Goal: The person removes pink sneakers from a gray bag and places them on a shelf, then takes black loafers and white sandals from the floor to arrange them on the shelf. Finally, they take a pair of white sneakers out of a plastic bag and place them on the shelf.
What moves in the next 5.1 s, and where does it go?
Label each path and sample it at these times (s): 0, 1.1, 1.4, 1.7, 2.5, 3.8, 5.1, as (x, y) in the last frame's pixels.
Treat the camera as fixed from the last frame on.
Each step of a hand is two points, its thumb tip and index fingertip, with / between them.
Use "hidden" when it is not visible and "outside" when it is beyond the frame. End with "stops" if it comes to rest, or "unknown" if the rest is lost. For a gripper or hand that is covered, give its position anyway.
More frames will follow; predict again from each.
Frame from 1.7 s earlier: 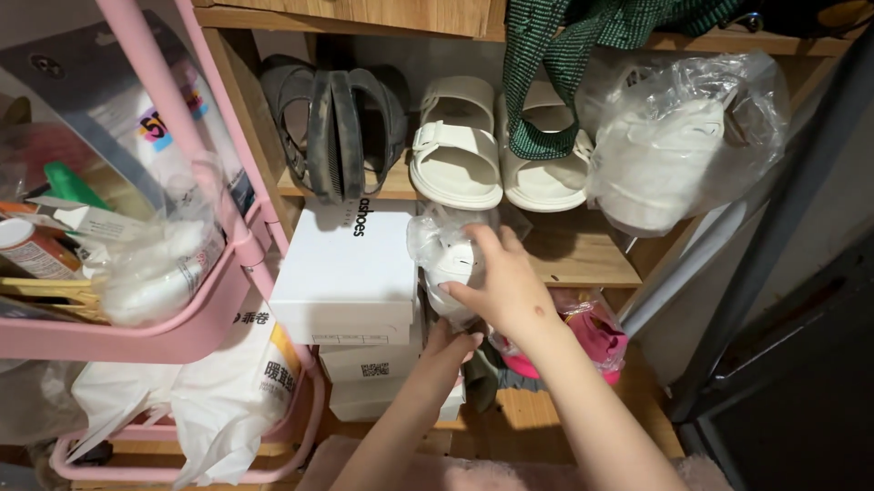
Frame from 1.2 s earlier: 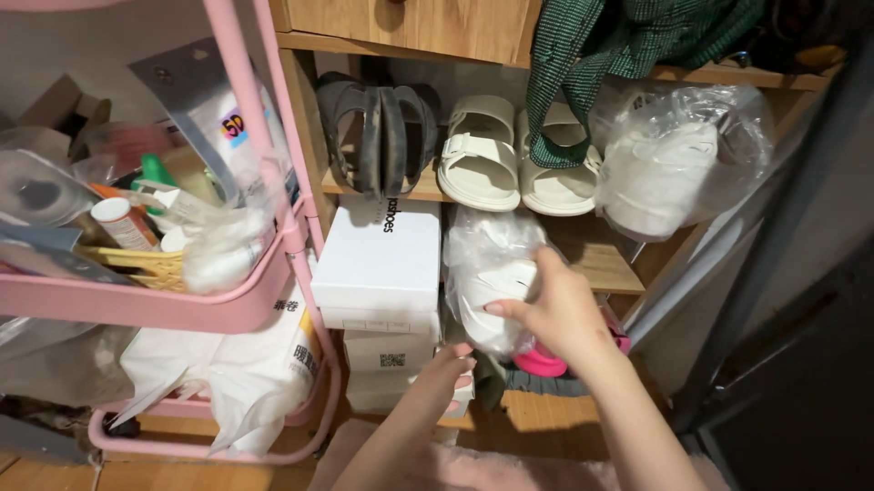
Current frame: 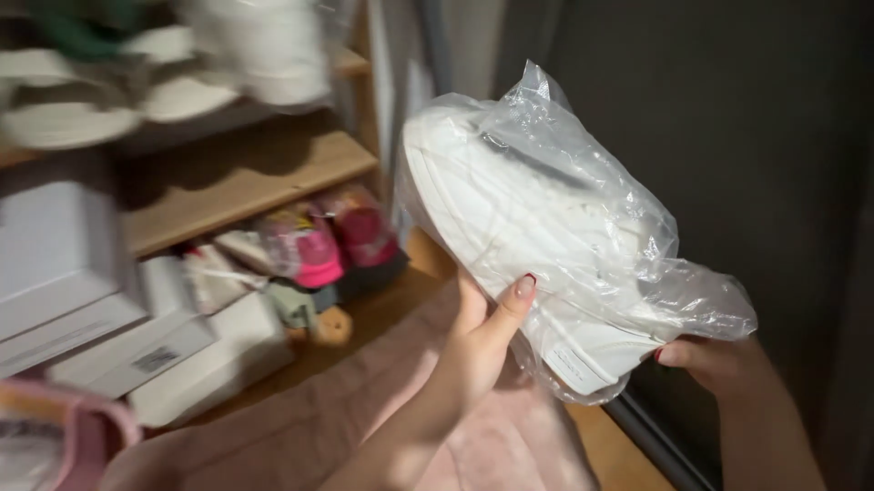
white sneaker in clear plastic bag: (546, 245) (601, 430) (594, 437) (618, 452) stops
white two-strap sandal: (61, 95) (61, 95) (61, 95) (61, 95) (61, 95) outside (226, 306)
left hand: (522, 281)/(490, 230) outside/(641, 477) (639, 490)/(633, 469) (656, 478)/(653, 458) (262, 322)/(277, 299) (16, 282)/(28, 254) (307, 357)/(276, 322)
right hand: (662, 349)/(659, 283) outside outside (672, 447)/(696, 400) (398, 284)/(395, 220) (41, 100)/(19, 61) (385, 349)/(351, 340)

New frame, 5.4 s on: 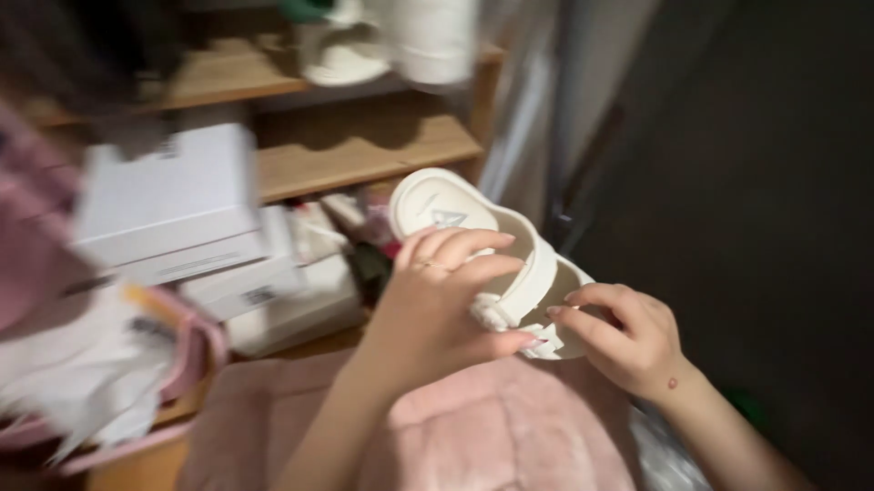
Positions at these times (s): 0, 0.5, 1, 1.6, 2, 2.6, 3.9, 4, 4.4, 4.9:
white two-strap sandal: (492, 262) (774, 455) outside outside outside stops
white two-strap sandal: (344, 48) (344, 48) (344, 48) (344, 48) (344, 48) (344, 48) (360, 234) (413, 246) (646, 358) outside
left hand: (525, 330)/(511, 270) (724, 401)/(730, 372) outside outside (642, 418)/(646, 403) (275, 246)/(277, 219) (306, 271)/(298, 232) (337, 272)/(331, 232) (561, 344)/(565, 302) outside
right hand: (562, 321)/(561, 310) outside outside outside (652, 436)/(643, 414) (305, 144)/(292, 116) (450, 279)/(430, 263) (497, 298)/(480, 279) (707, 447)/(718, 429) outside

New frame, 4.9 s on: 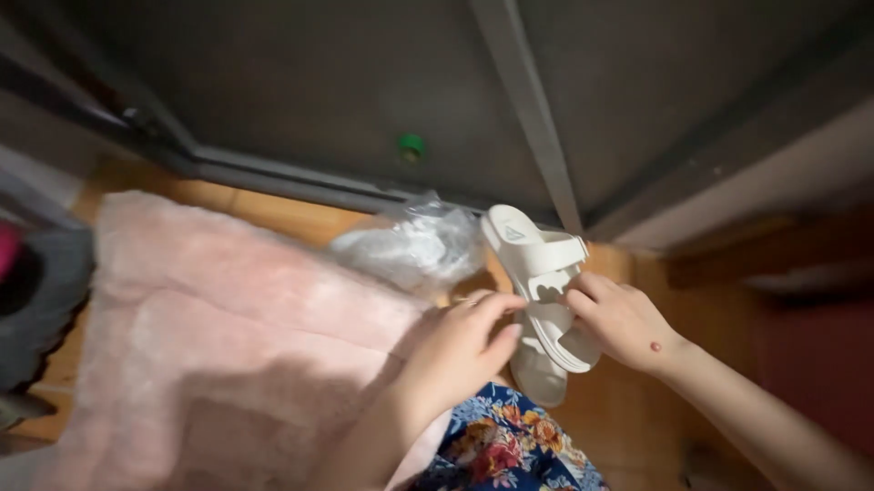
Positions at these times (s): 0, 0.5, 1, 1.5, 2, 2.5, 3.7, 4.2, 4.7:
white two-strap sandal: (541, 284) (619, 334) (605, 356) (515, 393) stops
left hand: (513, 332)/(517, 308) (537, 347)/(538, 329) (538, 354)/(539, 334) (372, 317)/(367, 285) outside outside unknown
right hand: (577, 327)/(567, 306) (623, 358)/(625, 356) (608, 406)/(604, 381) (459, 294)/(435, 260) outside outside unknown

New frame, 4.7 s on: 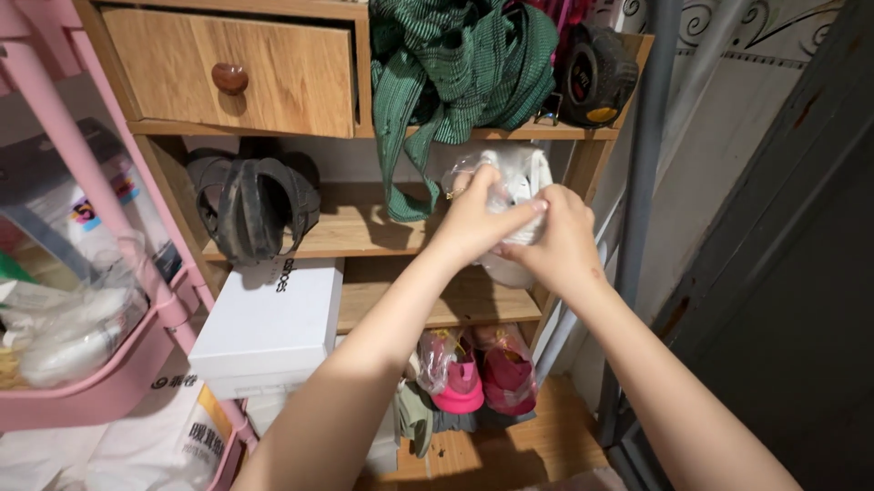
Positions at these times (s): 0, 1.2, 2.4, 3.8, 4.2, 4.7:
white sneaker in clear plastic bag: (508, 205) (391, 331) (354, 305) hidden hidden hidden
left hand: (533, 206)/(505, 185) (422, 402)/(417, 348) (366, 405)/(343, 350) outside outside outside
right hand: (497, 255)/(537, 198) (423, 405)/(436, 365) (355, 351)/(361, 283) outside outside outside

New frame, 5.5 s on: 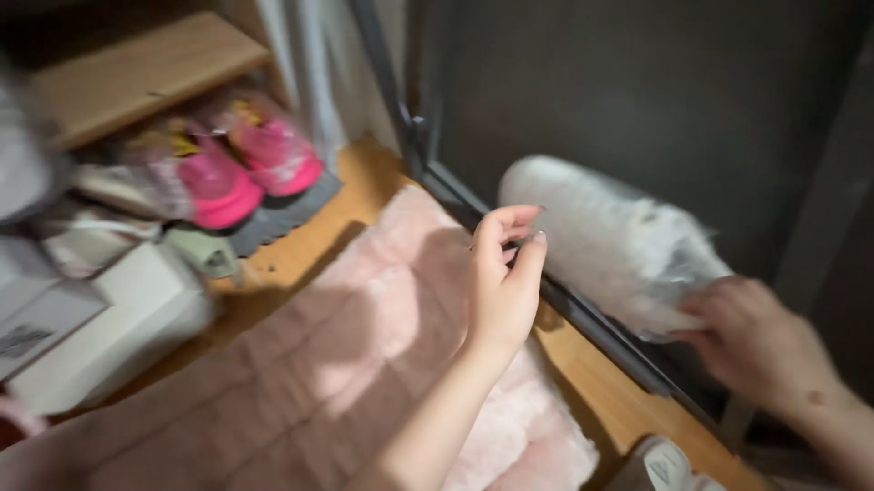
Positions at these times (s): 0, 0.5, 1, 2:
white sneaker in clear plastic bag: (615, 248) (353, 172) (85, 134) outside
left hand: (540, 239)/(532, 213) (299, 222)/(282, 202) (157, 261)/(189, 234) (158, 285)/(161, 262)
right hand: (682, 338)/(682, 307) (463, 265)/(470, 210) (149, 193)/(132, 135) outside

